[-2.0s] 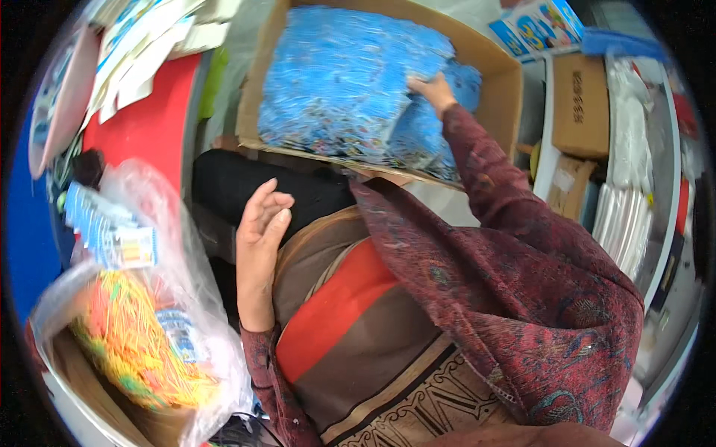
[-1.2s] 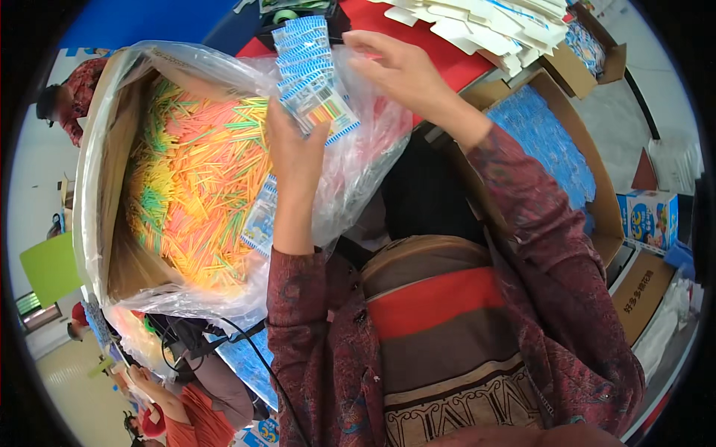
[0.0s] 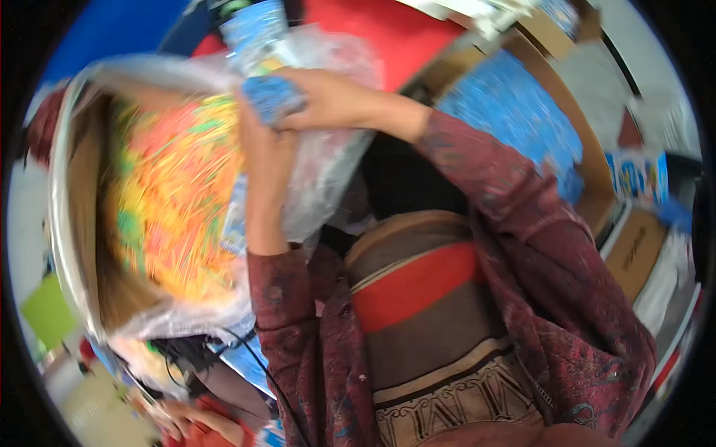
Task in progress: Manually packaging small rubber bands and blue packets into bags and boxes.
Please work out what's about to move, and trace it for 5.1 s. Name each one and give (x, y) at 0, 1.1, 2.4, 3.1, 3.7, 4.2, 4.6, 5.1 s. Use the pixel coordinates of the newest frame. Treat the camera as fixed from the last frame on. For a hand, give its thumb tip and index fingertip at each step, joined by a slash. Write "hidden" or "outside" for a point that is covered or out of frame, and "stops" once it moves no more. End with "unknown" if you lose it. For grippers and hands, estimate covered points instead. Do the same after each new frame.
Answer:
stack of blue-edged filled packets: (272, 97) (537, 187) hidden hidden hidden hidden hidden hidden
stack of blue-edged filled packets: (258, 34) (258, 34) (258, 34) (273, 42) (275, 51) (277, 58) (275, 68) (532, 186)
left hand: (287, 113)/(252, 79) (324, 102)/(300, 66) (325, 118)/(317, 88) (278, 70)/(235, 56) (226, 34)/(260, 26) (293, 89)/(275, 53) (294, 109)/(275, 72) (437, 183)/(449, 126)
right hand: (281, 127)/(265, 83) (532, 184)/(537, 179) (534, 177)/(541, 172) (297, 28)/(305, 3) (274, 71)/(279, 20) (282, 86)/(272, 34) (309, 115)/(304, 46) (523, 195)/(523, 178)

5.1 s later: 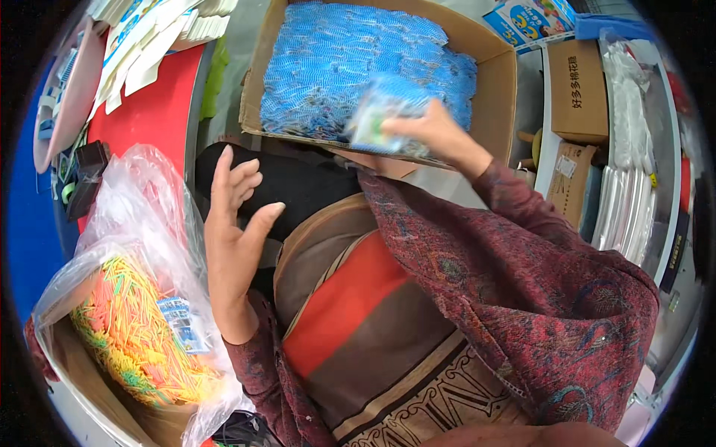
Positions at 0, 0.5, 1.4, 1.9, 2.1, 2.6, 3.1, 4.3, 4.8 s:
stack of blue-edged filled packets: (386, 115) (414, 101) hidden hidden hidden hidden hidden hidden hidden
small blue and white packet: hidden hidden hidden (185, 339) (185, 339) (169, 305) (169, 336) (181, 339) (179, 336)
left hand: (272, 204)/(240, 149) (257, 201)/(238, 166) (261, 208)/(245, 178) (226, 268)/(212, 249) (178, 321)/(172, 319) (184, 300)/(179, 304) (181, 326)/(167, 334) (182, 328)/(183, 331) (180, 329)/(180, 330)
right hand: (384, 130)/(378, 111) (402, 103)/(410, 85) (395, 103)/(398, 98) (355, 42)/(345, 15) (196, 184)/(180, 179) (172, 294)/(163, 283) (169, 311)/(171, 304) (133, 280)/(128, 274) (128, 254)/(126, 247)

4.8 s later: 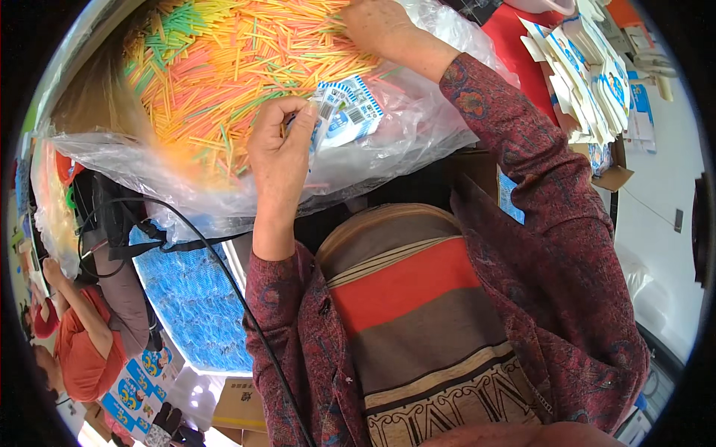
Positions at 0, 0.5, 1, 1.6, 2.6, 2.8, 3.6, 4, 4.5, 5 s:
small blue and white packet: (321, 112) (309, 108) (300, 97) (306, 101) (303, 93) (298, 89) (301, 79) (310, 76) (477, 11) (457, 12)
small bunch of colorful sticks: hidden outside (337, 18) (336, 30) (303, 100) (297, 101) (304, 88) (308, 87) (463, 13) (453, 13)
left hand: (312, 108)/(308, 109) (294, 108)/(291, 106) (287, 103)/(282, 97) (295, 104)/(287, 97) (291, 88)/(284, 84) (288, 81)/(281, 75) (303, 79)/(297, 71) (304, 93)/(294, 87) (327, 120)/(320, 100) (330, 102)/(322, 95)
right hand: (352, 24)/(354, 20) outside (351, 3)/outside outside/(310, 8) (308, 25)/(281, 27) (304, 32)/(280, 33) (307, 50)/(290, 20) (307, 87)/(302, 78) (470, 14)/(467, 14) (480, 12)/(482, 17)

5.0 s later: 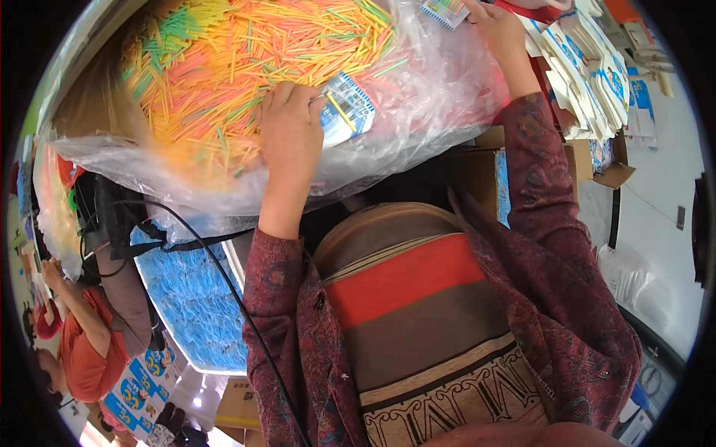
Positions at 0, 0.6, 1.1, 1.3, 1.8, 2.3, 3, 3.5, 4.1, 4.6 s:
small blue and white packet: (343, 107) (314, 82) (331, 101) (327, 107) (333, 108) (331, 107) (331, 109) (330, 108) (332, 106) (271, 90)
left hand: (324, 104)/(315, 97) (305, 84)/(296, 78) (319, 100)/(318, 98) (304, 104)/(304, 103) (328, 117)/(322, 117) (327, 120)/(322, 117) (328, 120)/(324, 119) (329, 118)/(322, 117) (329, 119)/(323, 118) (255, 105)/(257, 100)
right hand: (472, 9)/(474, 14) (340, 78)/(339, 76) (339, 96)/(346, 99) (342, 83)/(354, 92) (323, 53)/(322, 47) (305, 69)/(303, 57) (303, 70)/(295, 60) (298, 66)/(301, 52) (310, 17)/(305, 25) (298, 33)/(297, 30)

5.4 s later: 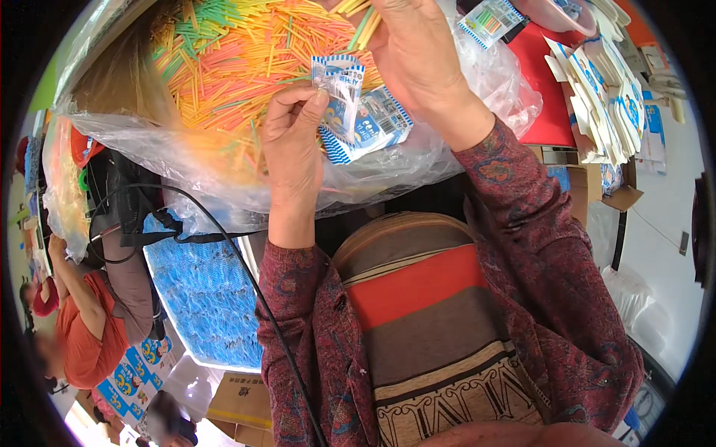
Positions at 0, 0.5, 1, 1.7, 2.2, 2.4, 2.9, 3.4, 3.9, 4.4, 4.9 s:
small blue and white packet: (338, 89) (329, 89) (333, 92) (321, 77) (330, 70) (401, 49) (482, 41) (482, 37) (483, 30) stops
small blue and white packet: (373, 123) (373, 123) (373, 123) (373, 123) (373, 123) (373, 123) (373, 123) (376, 121) (371, 85) (370, 112) (370, 123)
small bunch of colorful sticks: (361, 19) (371, 21) (347, 27) (329, 79) (327, 79) (391, 58) hidden hidden hidden (483, 25) (483, 25)
left hand: (320, 96)/(314, 92) (316, 94)/(310, 91) (318, 82)/(315, 80) (303, 71)/(306, 67) (324, 77)/(315, 59) (326, 88)/(310, 64) (298, 96)/(301, 82) (363, 112)/(350, 100) (351, 98)/(345, 86) (357, 117)/(350, 102) (358, 132)/(353, 129)
right hand: outside (360, 26)/(328, 27) (329, 39)/(311, 43) (313, 45)/(297, 17) (346, 58)/(337, 50) (414, 52)/(413, 53) (487, 16)/(498, 21) (431, 57)/(428, 49) (379, 84)/(377, 80) (378, 107)/(374, 104) (383, 107)/(397, 118)

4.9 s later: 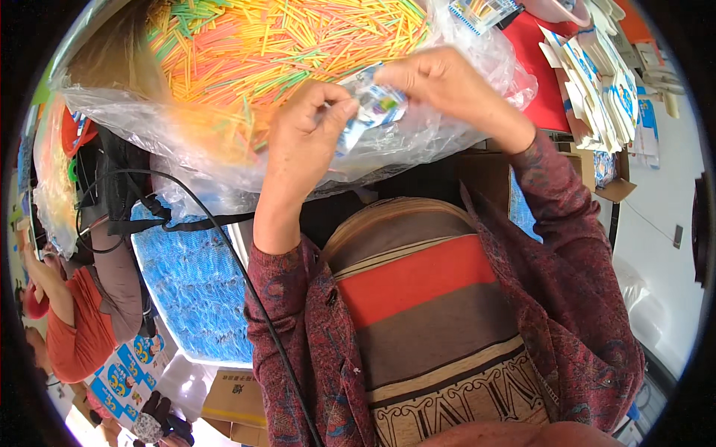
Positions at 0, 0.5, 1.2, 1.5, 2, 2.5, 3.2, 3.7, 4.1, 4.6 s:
small blue and white packet: (366, 98) (368, 93) (365, 91) (362, 92) (344, 71) (329, 68) (322, 69) (352, 79) (355, 69) (324, 59)
small bunch of colorful sticks: hidden hidden hidden hidden (361, 4) (364, 3) (359, 21) (379, 47) (387, 33) outside
left hand: (354, 108)/(348, 105) (354, 105)/(350, 101) (350, 104)/(346, 100) (348, 105)/(343, 102) (332, 90)/(328, 86) (315, 79)/(308, 74) (302, 79)/(300, 73) (331, 76)/(324, 72) (333, 74)/(333, 72) (314, 74)/(307, 73)
right hand: (379, 83)/(393, 96) (361, 54)/(348, 41) (347, 50)/(337, 35) (335, 51)/(330, 34) (343, 13)/(345, 19) (350, 9)/(348, 0) (353, 44)/(336, 32) (384, 55)/(362, 43) (379, 47)/(365, 36) outside

